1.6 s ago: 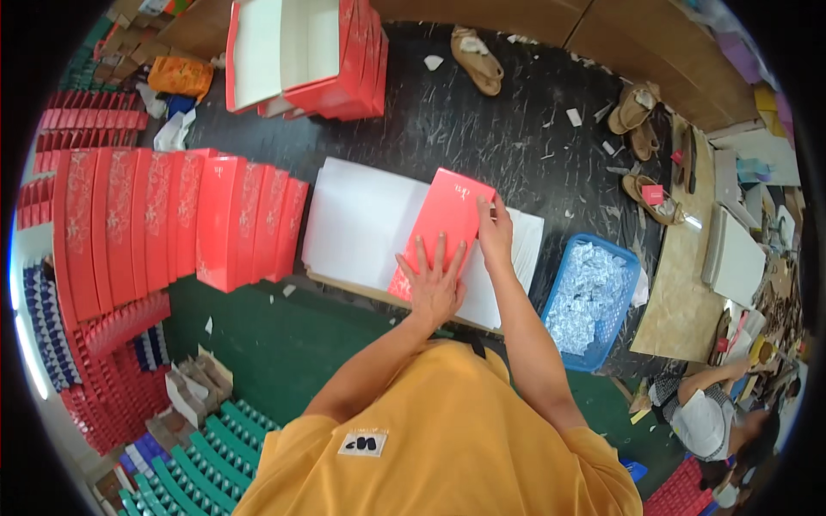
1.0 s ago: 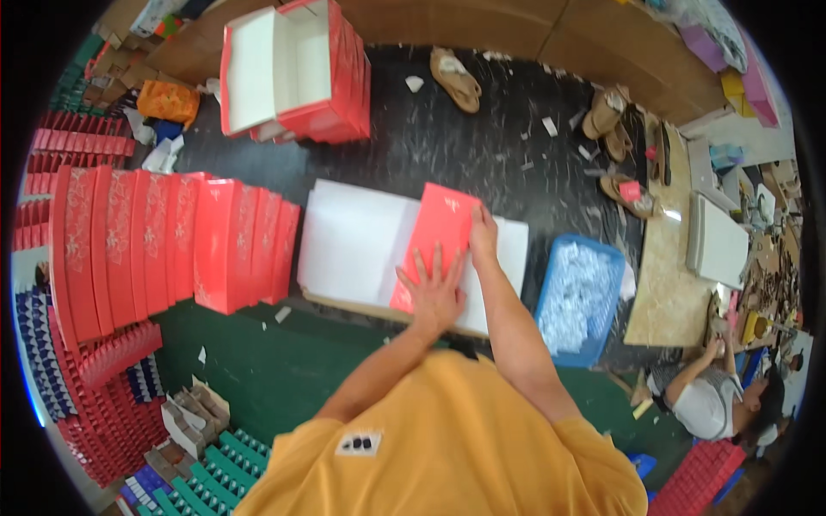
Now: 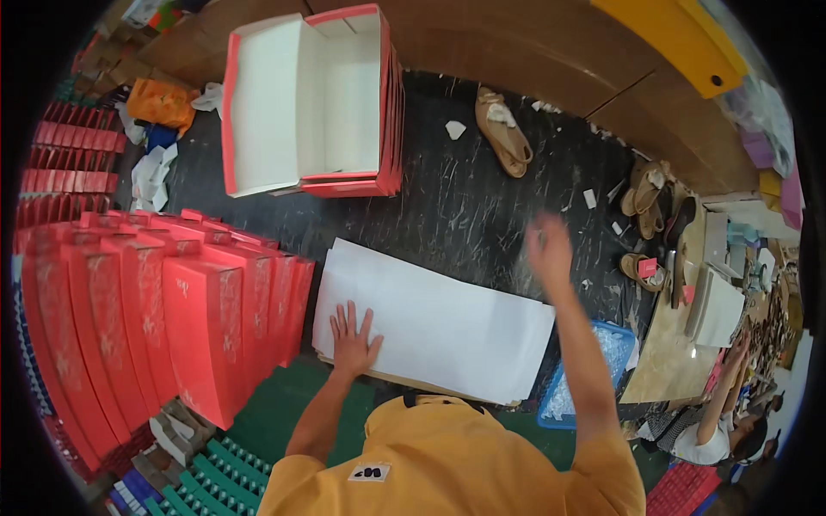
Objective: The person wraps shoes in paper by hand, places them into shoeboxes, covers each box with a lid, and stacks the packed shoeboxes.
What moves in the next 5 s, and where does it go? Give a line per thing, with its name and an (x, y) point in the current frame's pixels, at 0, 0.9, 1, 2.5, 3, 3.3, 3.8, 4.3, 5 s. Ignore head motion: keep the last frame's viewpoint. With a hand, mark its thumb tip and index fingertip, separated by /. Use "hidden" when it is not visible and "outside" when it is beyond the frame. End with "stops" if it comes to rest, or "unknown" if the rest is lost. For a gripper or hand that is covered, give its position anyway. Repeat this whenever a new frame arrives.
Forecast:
red shoebox: (307, 103) (307, 103) (307, 103) (307, 103) (307, 103) (307, 103) (302, 94) (461, 300) (472, 353)
tan flat shoe: (503, 132) (503, 132) (503, 132) (413, 285) (413, 276) hidden hidden hidden hidden
tan flat shoe with pink tag: (643, 271) (643, 271) (643, 271) (434, 302) (421, 282) hidden hidden hidden hidden
white wrapping paper sheet: (432, 322) (493, 352) (504, 351) (433, 338) (419, 339) (440, 344) (530, 321) (609, 368) (490, 339)
left hand: (383, 334)/(373, 306) (462, 362)/(470, 331) (460, 347)/(463, 316) (424, 340)/(398, 315) (432, 331)/(394, 309) (447, 346)/(409, 311) (235, 125)/(216, 126) (400, 329)/(396, 319) (493, 353)/(489, 314)
right hand: (534, 233)/(544, 222) (604, 301)/(598, 302) (634, 294)/(625, 299) (541, 358)/(557, 350) (422, 381)/(425, 366) (466, 352)/(473, 333) (524, 344)/(535, 322) (581, 378)/(621, 383) (580, 375)/(590, 364)

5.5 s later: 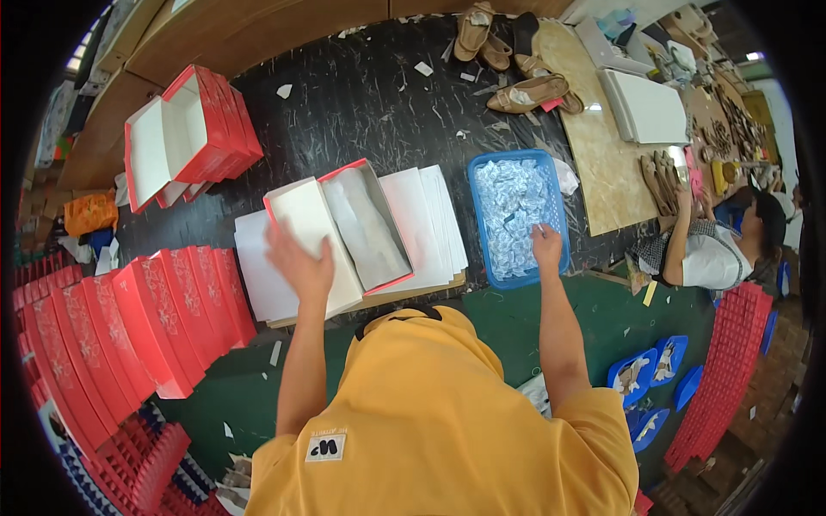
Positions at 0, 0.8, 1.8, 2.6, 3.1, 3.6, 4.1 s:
red shoebox: (338, 239) (361, 223) (124, 351) stops
tan flat shoe: (472, 32) (472, 32) (472, 32) (425, 57) (349, 225) (332, 218) (319, 242)
tan flat shoe with pink tag: (549, 80) (549, 80) (549, 80) (549, 80) (549, 80) (549, 80) (511, 91)
tan flat shoe: (528, 94) (528, 94) (528, 94) (528, 94) (528, 94) (508, 92) (416, 100)
white wrapping paper sheet: hidden (281, 255) (281, 255) (281, 255) (305, 220) (368, 250) (354, 242)
left hand: (324, 239)/(284, 218) (398, 261)/(371, 223) (173, 327)/(145, 310) (295, 293)/(266, 276) (362, 266)/(337, 225) (314, 264)/(298, 261) (332, 269)/(313, 273)
right hand: (536, 224)/(540, 224) (382, 205)/(381, 192) (419, 259)/(411, 231) (422, 61)/(421, 58) (373, 255)/(371, 248) (506, 105)/(508, 107) (532, 103)/(544, 97)

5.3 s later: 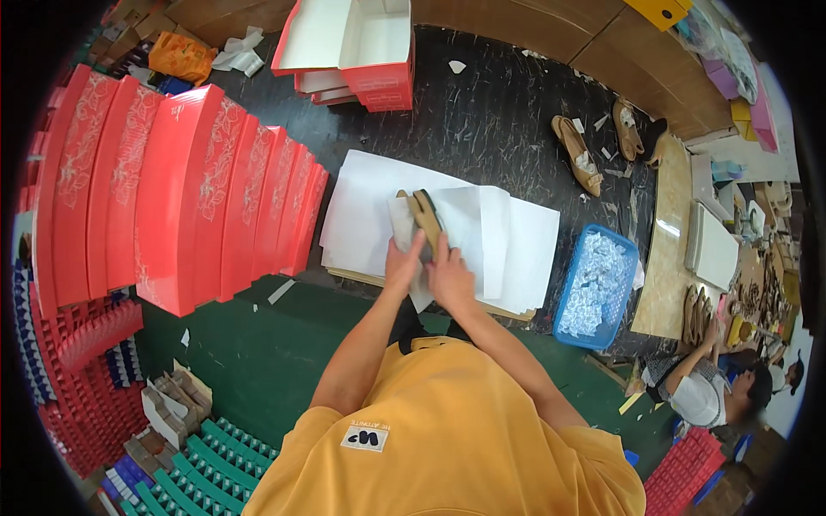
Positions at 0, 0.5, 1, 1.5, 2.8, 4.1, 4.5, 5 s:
red shoebox: (345, 35) (345, 35) (345, 35) (334, 24) (449, 220) (487, 215) (466, 208) (384, 196)
tan flat shoe with pink tag: (427, 223) (432, 240) hidden hidden hidden hidden hidden hidden
tan flat shoe: (577, 155) (577, 155) (577, 155) (577, 155) (577, 155) (577, 155) (570, 156) (571, 216)
white wrapping paper sheet: (445, 239) (456, 237) (423, 240) (540, 200) (483, 219) hidden hidden hidden
left hand: (421, 235)/(411, 232) (438, 241)/(402, 224) (433, 238)/(390, 225) (360, 62)/(367, 49) (477, 271)/(485, 227) (507, 247)/(503, 203) (494, 230)/(491, 182) (409, 288)/(369, 199)
right hand: (438, 267)/(453, 239) (485, 243)/(501, 235) (455, 264)/(448, 259) (543, 222)/(541, 211) (574, 311)/(577, 302) (563, 166)/(573, 160) (576, 161)/(565, 164) (569, 226)/(567, 211)

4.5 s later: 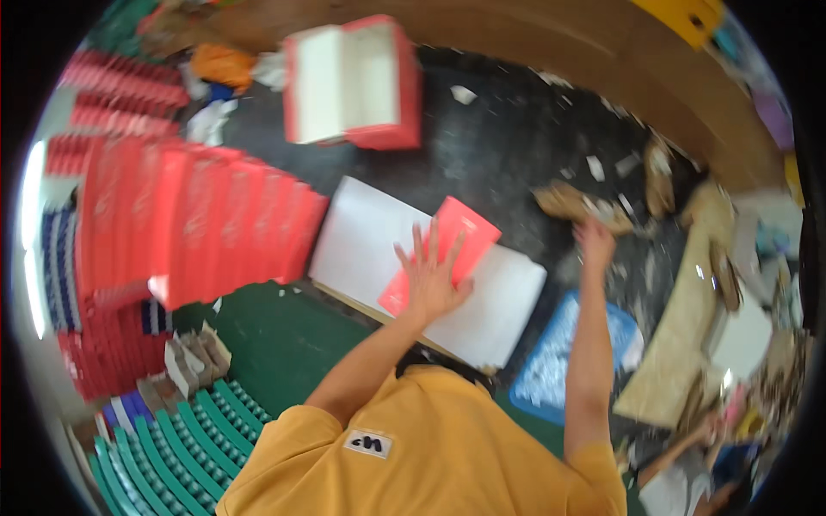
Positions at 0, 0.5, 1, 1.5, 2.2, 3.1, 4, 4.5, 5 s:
red shoebox: (443, 254) (293, 261) (147, 225) stops
tan flat shoe: (583, 209) (564, 279) (433, 282) (429, 266) (447, 228) hidden hidden hidden hidden
tan flat shoe with pink tag: (703, 202) (703, 202) (703, 202) (703, 202) (689, 240) (451, 298) (532, 342) (410, 283) (405, 289)
white wrapping paper sheet: (368, 245) (368, 245) (368, 245) (404, 246) (456, 284) (424, 263) (442, 280) (396, 272) (432, 268)
left hand: (468, 281)/(468, 233) (311, 331)/(274, 262) (330, 251)/(324, 222) (416, 292)/(418, 255) (431, 275)/(407, 255) (446, 275)/(442, 281) (440, 283)/(423, 268) (421, 280)/(403, 261) (414, 278)/(384, 258)
right hand: (594, 215)/(584, 216) (564, 290)/(569, 271) (445, 299)/(459, 278) (514, 301)/(528, 283) (692, 257)/(689, 251) (457, 302)/(457, 288) (530, 347)/(536, 336) (435, 291)/(458, 276) (430, 295)/(432, 290)

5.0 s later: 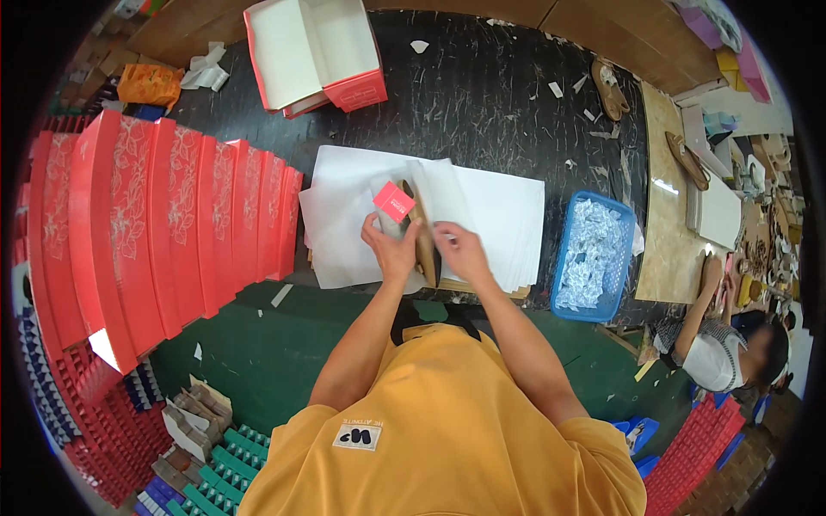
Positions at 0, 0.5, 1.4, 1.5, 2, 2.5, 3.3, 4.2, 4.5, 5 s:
red shoebox: (312, 49) (312, 49) (312, 49) (312, 49) (312, 49) (312, 49) (435, 198) (434, 214) (433, 211) (478, 213)
tan flat shoe with pink tag: (421, 232) (425, 258) (421, 258) (419, 259) hidden hidden hidden hidden hidden hidden
white wrapping paper sheet: (436, 206) (434, 213) (445, 215) (442, 216) (416, 221) (503, 214) (587, 229) (496, 213) stops
left hand: (419, 224)/(377, 217) (416, 223)/(405, 226) (423, 220)/(413, 225) (425, 219)/(414, 225) (408, 223)/(398, 221) (309, 86)/(263, 81) (382, 212)/(375, 203) (474, 272)/(483, 223) (388, 221)/(364, 196) (476, 248)/(457, 191)
right hand: (440, 236)/(439, 232) (465, 249)/(473, 223) (467, 224)/(481, 215) (466, 226)/(479, 216) (450, 222)/(443, 217) (509, 234)/(498, 229) (576, 233)/(611, 239) (574, 282)/(579, 270) (617, 273)/(619, 271) (514, 212)/(526, 201)

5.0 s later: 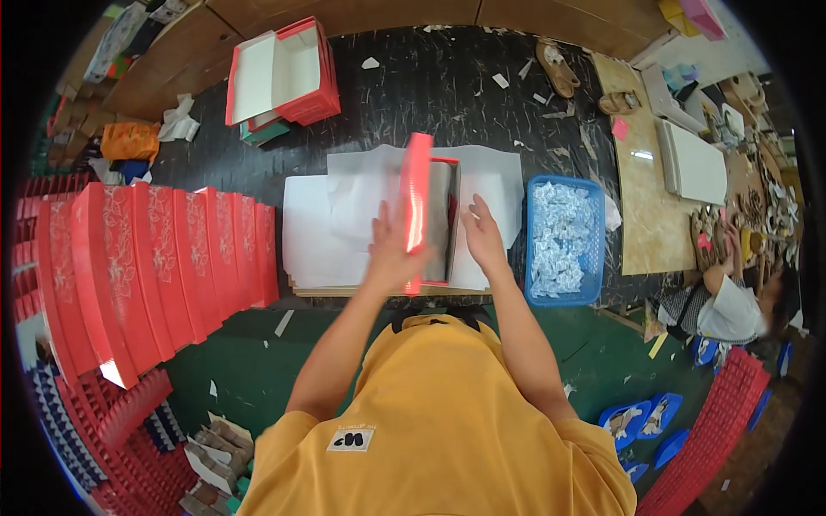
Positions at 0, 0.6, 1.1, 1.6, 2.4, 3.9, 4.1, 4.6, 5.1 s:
red shoebox: (429, 217) (398, 211) (56, 346) (67, 295) stops
tan flat shoe: (558, 68) (558, 68) (558, 68) (558, 68) (412, 186) hidden hidden hidden hidden
tan flat shoe with pink tag: (619, 102) (619, 102) (619, 102) (619, 102) (619, 102) (500, 175) (362, 217) (341, 216) hidden
white wrapping paper sheet: (368, 200) (368, 200) (368, 200) (368, 200) (368, 200) (393, 225) (383, 249) (357, 233) (365, 222)
left hand: (428, 251)/(401, 199) (427, 250)/(392, 214) unknown
right hand: (462, 209)/(476, 195) (432, 200)/(433, 187) (430, 249)/(428, 217) (451, 241)/(452, 223) (431, 228)/(432, 224) (518, 215)/(491, 193) (389, 249)/(398, 224) (381, 277)/(368, 269) (394, 236)/(396, 223)

